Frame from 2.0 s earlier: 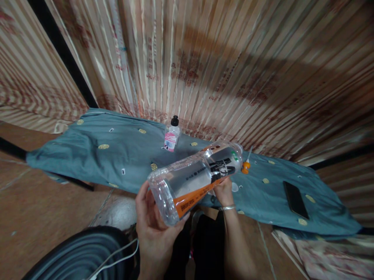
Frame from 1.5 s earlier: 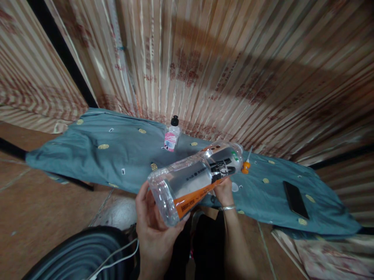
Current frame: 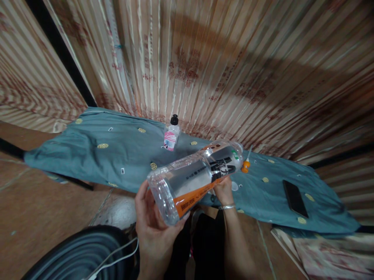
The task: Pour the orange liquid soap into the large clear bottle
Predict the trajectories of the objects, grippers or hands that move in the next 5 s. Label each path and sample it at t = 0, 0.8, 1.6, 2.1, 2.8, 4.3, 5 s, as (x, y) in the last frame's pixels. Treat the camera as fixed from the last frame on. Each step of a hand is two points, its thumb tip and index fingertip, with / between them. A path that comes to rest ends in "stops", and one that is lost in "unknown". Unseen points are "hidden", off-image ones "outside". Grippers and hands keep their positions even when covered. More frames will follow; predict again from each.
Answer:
right hand: (209, 176)/(214, 173) (208, 176)/(214, 174) (209, 176)/(214, 171) (209, 176)/(214, 174) (208, 176)/(214, 174) (207, 176)/(221, 166) (208, 173)/(218, 169)

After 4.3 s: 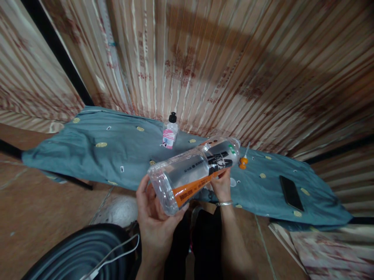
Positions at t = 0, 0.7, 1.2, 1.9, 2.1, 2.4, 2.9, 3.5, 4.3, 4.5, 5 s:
right hand: (205, 172)/(219, 163) (206, 170)/(216, 166) (206, 171)/(219, 164) (206, 172)/(216, 167) (206, 171)/(218, 165) (205, 171)/(217, 165) (205, 171)/(215, 168) stops

